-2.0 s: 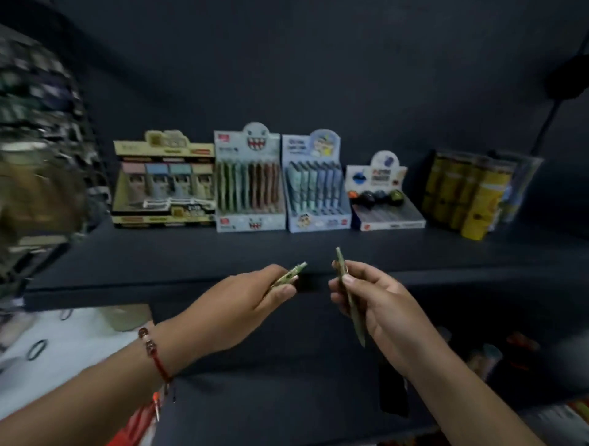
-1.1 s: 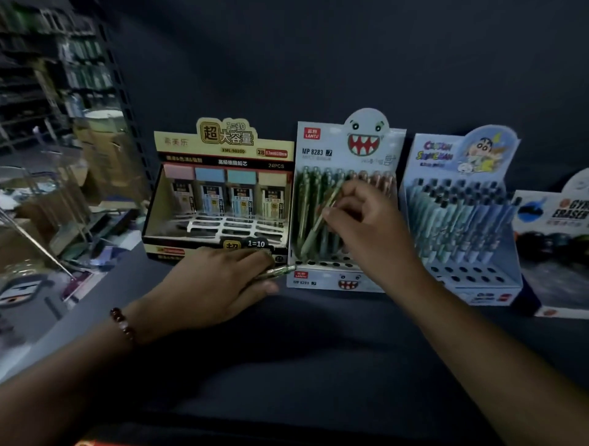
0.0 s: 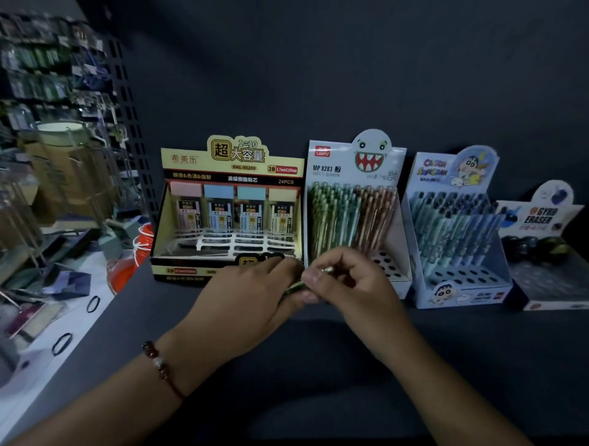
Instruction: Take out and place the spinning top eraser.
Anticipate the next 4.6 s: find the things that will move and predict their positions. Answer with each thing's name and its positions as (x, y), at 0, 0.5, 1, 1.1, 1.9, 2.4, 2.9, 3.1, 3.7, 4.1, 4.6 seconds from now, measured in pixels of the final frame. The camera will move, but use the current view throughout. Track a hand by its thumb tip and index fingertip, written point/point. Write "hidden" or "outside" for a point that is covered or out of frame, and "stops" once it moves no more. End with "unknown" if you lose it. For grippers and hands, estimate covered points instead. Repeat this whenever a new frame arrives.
green pen: (300, 285) (358, 255) (395, 246) (393, 243) (345, 243) (340, 240) (332, 247) (332, 245) hidden hidden hidden
pink pen: hidden (279, 262) (296, 261) (297, 265) (286, 256) (288, 260) (293, 262) (291, 262) (295, 274) (303, 281) (321, 286)
pink pen: hidden hidden hidden hidden hidden hidden hidden hidden (290, 272) (296, 279) (277, 263)
left hand: (313, 287)/(297, 277) (276, 270)/(287, 256) (301, 275)/(299, 252) (301, 277)/(300, 254) (285, 265)/(290, 253) (287, 269)/(293, 261) (292, 273)/(297, 260) (292, 272)/(299, 257) (303, 282)/(320, 274) (313, 297)/(335, 268) (293, 269)/(307, 258)
right hand: (297, 277)/(307, 275) (397, 226)/(392, 231) (426, 226)/(418, 206) (420, 224)/(411, 204) (359, 220)/(354, 201) (343, 228)/(345, 204) (334, 234)/(335, 212) (333, 234)/(335, 211) (317, 277)/(315, 259) (319, 282)/(322, 268) (370, 259)/(353, 252)

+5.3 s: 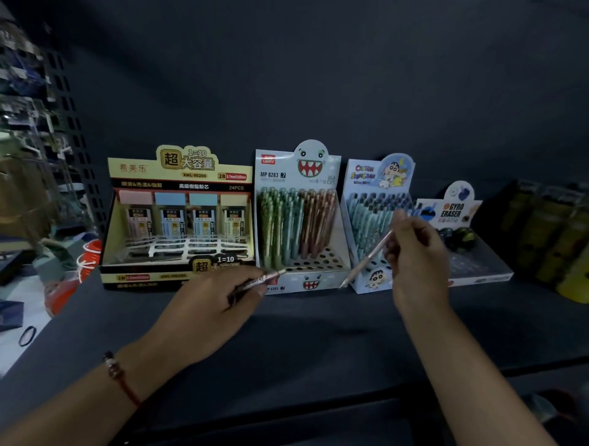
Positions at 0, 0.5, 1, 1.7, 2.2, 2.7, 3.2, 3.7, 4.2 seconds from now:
pink pen: (368, 258) (349, 223) (338, 228) (332, 226) (323, 226) hidden hidden hidden hidden
pink pen: (255, 283) (291, 288) (289, 288) (286, 286) (286, 281) (291, 281) (348, 259) (338, 224) (329, 229)
left hand: (262, 287)/(273, 283) (296, 293)/(302, 284) (294, 292)/(303, 282) (291, 288)/(295, 286) (289, 287)/(299, 280) (296, 289)/(294, 284) (299, 300)/(303, 300) (302, 324)/(316, 284) (298, 318)/(313, 284)
right hand: (400, 211)/(396, 225) (361, 202)/(368, 201) (347, 202)/(348, 203) (335, 201)/(341, 201) (327, 231)/(323, 230) (310, 281)/(305, 271) (390, 227)/(387, 226) (352, 192)/(355, 189) (330, 203)/(333, 201)

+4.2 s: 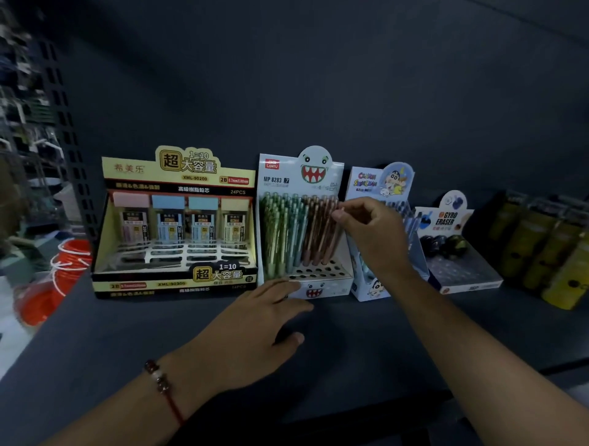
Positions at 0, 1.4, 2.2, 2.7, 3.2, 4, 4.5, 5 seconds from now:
left hand: (307, 329)/(320, 293) outside unknown
right hand: (336, 210)/(339, 208) outside unknown

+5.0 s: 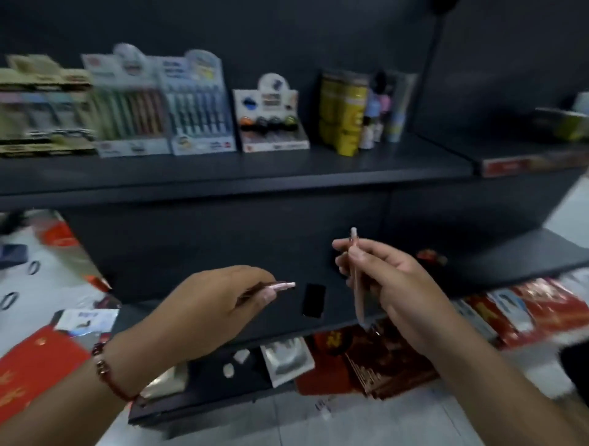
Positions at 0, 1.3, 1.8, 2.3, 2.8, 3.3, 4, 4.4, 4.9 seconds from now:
pink pen: (357, 278) (151, 103) (147, 103) (154, 109) (138, 104) hidden hidden hidden hidden
pink pen: (271, 289) (133, 146) (134, 147) (136, 146) (136, 144) (148, 143) (156, 99) (166, 121) (168, 122)
left hand: (274, 293)/(282, 286) (114, 132)/(127, 127) (113, 134)/(124, 125) (114, 132)/(126, 123) (116, 132)/(123, 124) (116, 134)/(119, 136) (119, 149)/(140, 139) (124, 154)/(137, 136) (121, 146)/(135, 131)
right hand: (351, 249)/(334, 244) (149, 89)/(147, 82) (144, 87)/(144, 83) (148, 92)/(155, 95) (140, 94)/(146, 75) (132, 130)/(120, 125) (132, 69)/(126, 61) (141, 97)/(143, 90) (140, 100)/(151, 92)

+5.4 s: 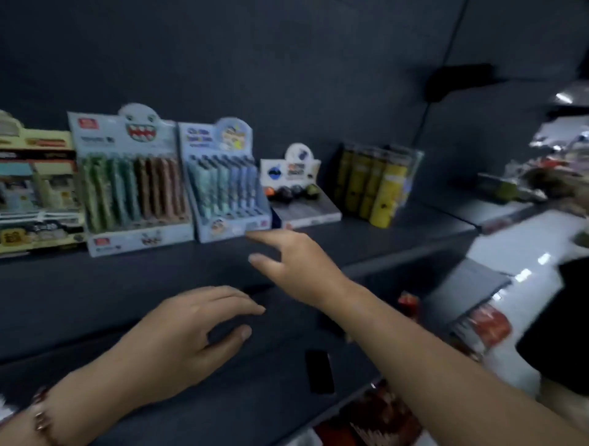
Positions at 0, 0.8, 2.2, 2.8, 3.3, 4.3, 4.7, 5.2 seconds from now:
left hand: (254, 334)/(276, 315) outside outside outside outside outside outside outside

